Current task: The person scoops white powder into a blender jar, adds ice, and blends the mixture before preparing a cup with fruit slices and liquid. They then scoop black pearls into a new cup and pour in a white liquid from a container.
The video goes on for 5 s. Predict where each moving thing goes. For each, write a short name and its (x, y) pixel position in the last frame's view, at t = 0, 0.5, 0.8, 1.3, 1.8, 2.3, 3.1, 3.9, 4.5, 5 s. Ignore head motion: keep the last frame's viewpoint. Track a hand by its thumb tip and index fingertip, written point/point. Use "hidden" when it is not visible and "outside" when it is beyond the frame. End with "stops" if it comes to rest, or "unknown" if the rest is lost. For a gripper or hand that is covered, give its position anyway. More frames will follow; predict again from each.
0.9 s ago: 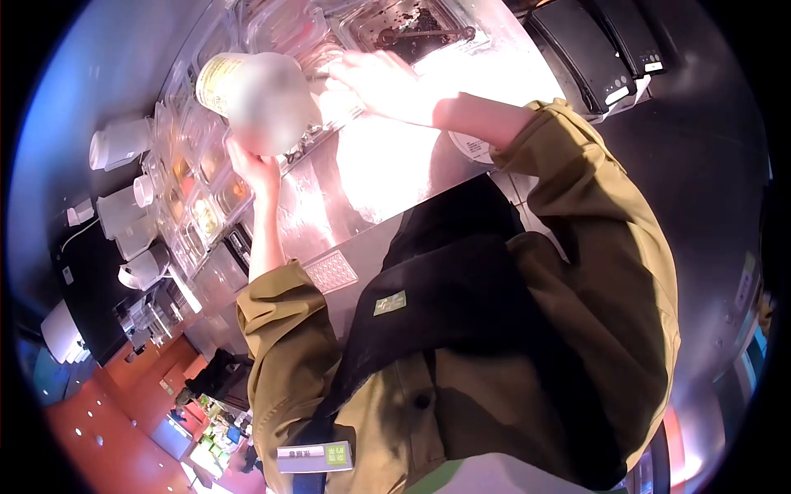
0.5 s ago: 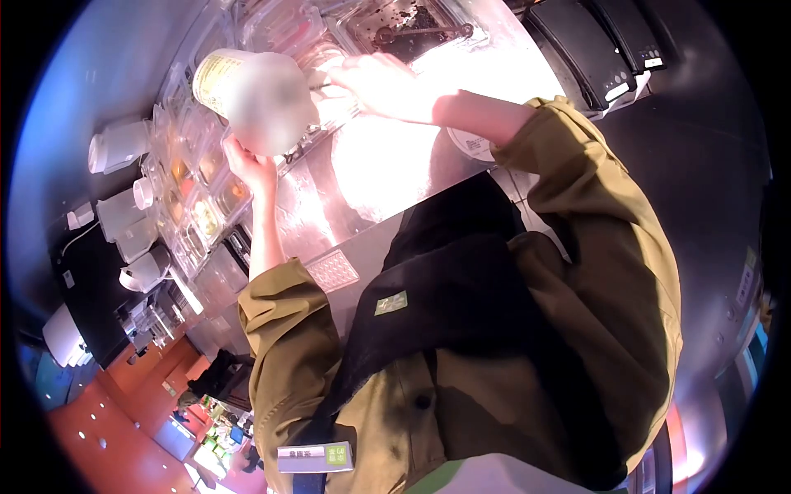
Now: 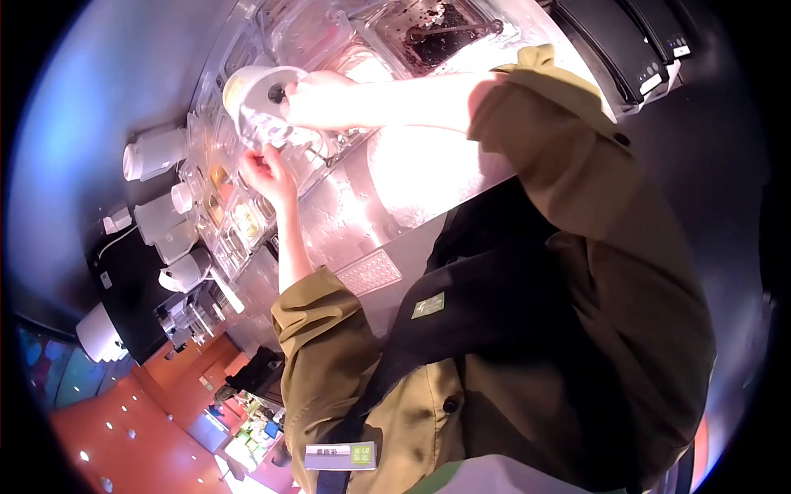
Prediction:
white plastic tub with yellow label: (262, 104) (270, 91) (265, 88) (270, 88) (284, 85) (289, 84) (290, 87) (284, 87) (283, 83) (275, 105)
black long-handled scoop: (282, 95) (298, 97) (312, 87) (319, 99) (358, 108) (351, 99) (361, 97) (321, 90) (344, 88) (369, 92)
left hand: (265, 146)/(262, 153) (276, 141)/(271, 142) (277, 143)/(272, 141) (286, 143)/(279, 139) (299, 138)/(290, 133) (302, 136)/(294, 132) (304, 134)/(299, 132) (297, 134)/(290, 133) (298, 133)/(291, 129) (268, 144)/(267, 149)
right hand: (307, 112)/(306, 104) (328, 104)/(320, 98) (336, 107)/(331, 96) (348, 124)/(343, 114) (396, 136)/(391, 124) (389, 122)/(375, 108) (402, 122)/(396, 110) (345, 97)/(339, 92) (403, 114)/(386, 100) (403, 103)/(395, 91)

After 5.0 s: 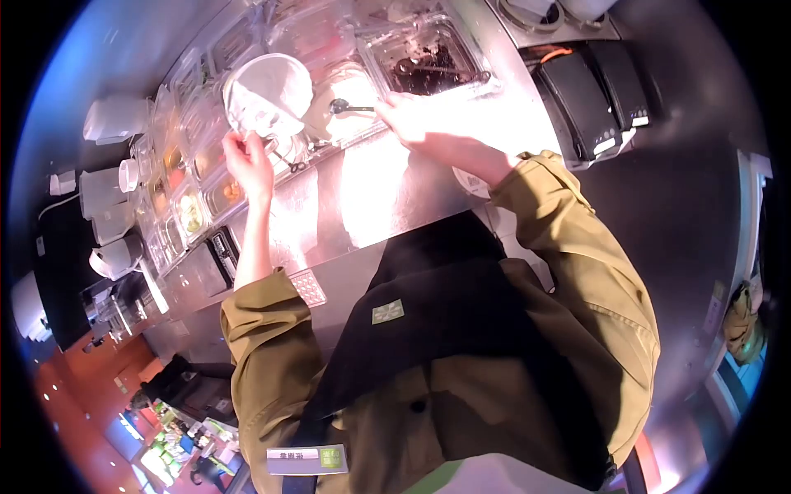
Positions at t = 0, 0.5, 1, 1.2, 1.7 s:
white plastic tub with yellow label: (268, 96) (184, 200) (166, 274) (154, 236) (231, 191)
clear plastic bin lid: (314, 33) (308, 41) (320, 98) stops
left hand: (249, 133)/(246, 139) (179, 267)/(181, 257) (179, 326)/(173, 313) (162, 294)/(160, 279) (196, 227)/(199, 217)
right hand: (387, 126)/(383, 113) (304, 43)/(295, 35) (325, 103)/(304, 87) (460, 71)/(472, 36) (478, 157)/(520, 122)

